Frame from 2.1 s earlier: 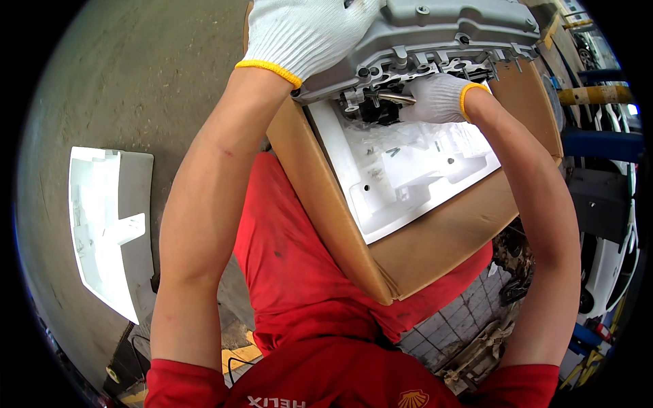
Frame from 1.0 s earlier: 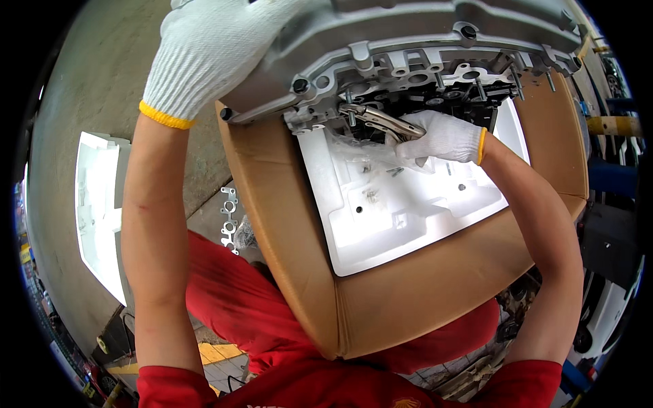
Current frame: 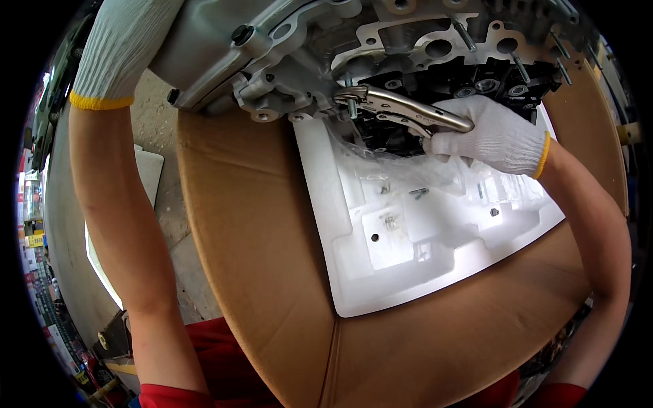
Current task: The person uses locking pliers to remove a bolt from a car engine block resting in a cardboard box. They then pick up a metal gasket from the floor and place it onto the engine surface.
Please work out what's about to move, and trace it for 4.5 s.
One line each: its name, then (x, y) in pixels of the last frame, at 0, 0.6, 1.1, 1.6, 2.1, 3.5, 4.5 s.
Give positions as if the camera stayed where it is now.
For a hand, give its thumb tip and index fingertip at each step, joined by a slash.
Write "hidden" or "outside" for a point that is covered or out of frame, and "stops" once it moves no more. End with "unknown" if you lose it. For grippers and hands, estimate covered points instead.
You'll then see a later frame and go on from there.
metal locking pliers: (406, 110) (417, 101) (429, 98) (423, 112) (435, 101) (433, 97) (431, 103)
threaded steel stud bolt: (352, 104) (362, 105) (370, 106) (385, 107) (386, 106) (375, 105) (380, 105)
right hand: (430, 143)/(435, 144) (454, 133)/(464, 131) (467, 127)/(486, 112) (437, 155)/(436, 137) (468, 134)/(474, 125) (466, 132)/(486, 119) (455, 141)/(464, 132)

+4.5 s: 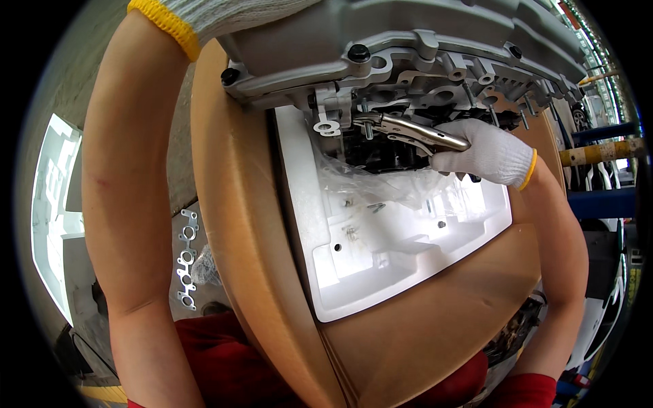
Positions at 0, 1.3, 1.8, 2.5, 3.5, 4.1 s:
right hand: (432, 164)/(435, 157) (418, 163)/(420, 162) (421, 159)/(422, 157) (436, 160)/(437, 151) (416, 164)/(413, 157) (447, 158)/(449, 147)

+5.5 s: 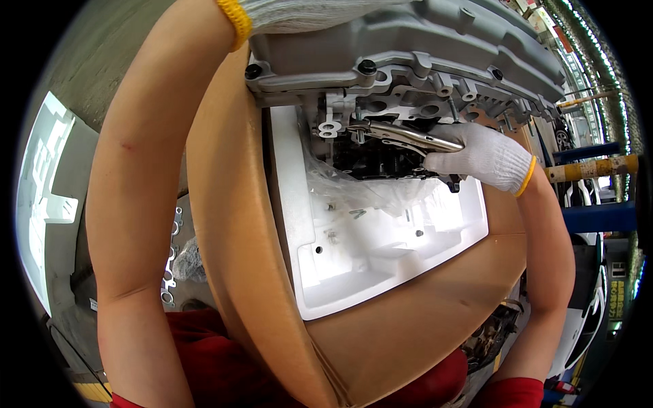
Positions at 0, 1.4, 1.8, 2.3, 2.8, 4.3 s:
metal locking pliers: (405, 136) (402, 140) (405, 137) (407, 139) (412, 136) (401, 154)
threaded steel stud bolt: (360, 132) (361, 133) (360, 133) (365, 133) (365, 132) (362, 150)
right hand: (430, 166)/(436, 154) (416, 167)/(419, 159) (428, 164)/(431, 156) (432, 171)/(418, 161) (436, 164)/(434, 156) (404, 178)/(400, 164)

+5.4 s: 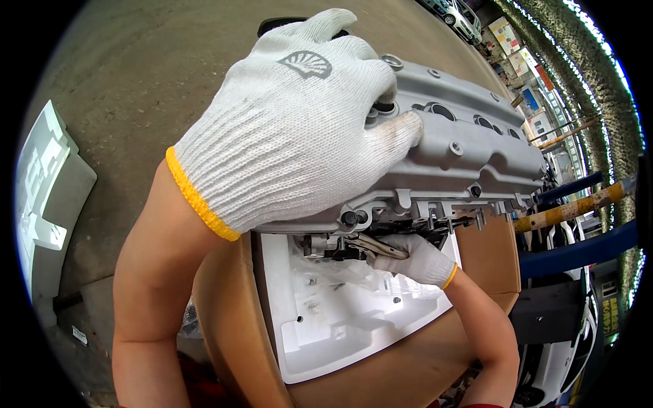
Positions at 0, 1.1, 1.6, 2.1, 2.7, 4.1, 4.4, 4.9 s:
metal locking pliers: (375, 246) (374, 236) (373, 236) (368, 238) (373, 238) (374, 237) (383, 235) (384, 235)
threaded steel stud bolt: (341, 244) (336, 234) stops
left hand: (385, 109)/(348, 78) (429, 145)/(377, 118) (412, 136)/(363, 109) (404, 141)/(360, 117) (411, 139)/(366, 119) (423, 143)/(375, 116) (402, 137)/(359, 113) (407, 134)/(366, 111)
right hand: (372, 263)/(372, 250) (399, 259)/(399, 241) (385, 261)/(382, 240) (367, 263)/(363, 244) (376, 262)/(370, 242) (377, 262)/(376, 246) (393, 259)/(390, 236) (405, 261)/(406, 240)

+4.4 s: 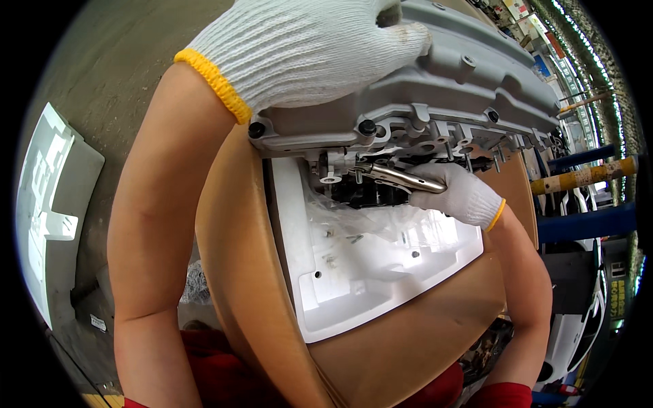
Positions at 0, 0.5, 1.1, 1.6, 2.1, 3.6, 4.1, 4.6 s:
metal locking pliers: (400, 177) (401, 177) (401, 174) (399, 176) (391, 182) (409, 173) (393, 185) (484, 217)
left hand: (414, 50)/(368, 37) (418, 48)/(374, 35) (443, 58)/(389, 38) (423, 54)/(387, 24) (426, 49)/(384, 27) (381, 53)/(389, 43) (397, 46)/(378, 29) (455, 65)/(442, 41)
right hand: (412, 201)/(407, 179) (425, 202)/(424, 183) (428, 201)/(426, 183) (412, 199)/(409, 178) (389, 207)/(386, 194) (432, 203)/(438, 185) (402, 217)/(388, 204) (495, 239)/(483, 215)

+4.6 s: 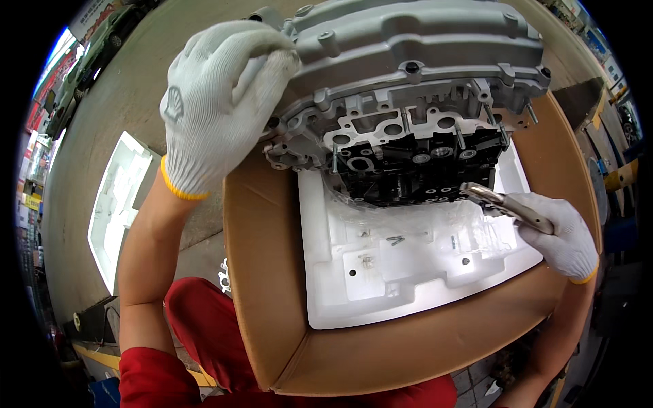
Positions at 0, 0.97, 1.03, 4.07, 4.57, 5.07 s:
metal locking pliers: (507, 207) (526, 248) (525, 247) hidden hidden hidden
threaded steel stud bolt: (335, 160) (329, 148) (329, 148) hidden hidden hidden
left hand: (302, 50)/(292, 39) (306, 154)/(315, 167) (305, 153)/(313, 166) (254, 297)/(253, 290) (292, 318)/(292, 312) (244, 341)/(246, 341)
right hand: (524, 235)/(507, 205) (544, 245)/(545, 222) (544, 245)/(544, 222) unknown

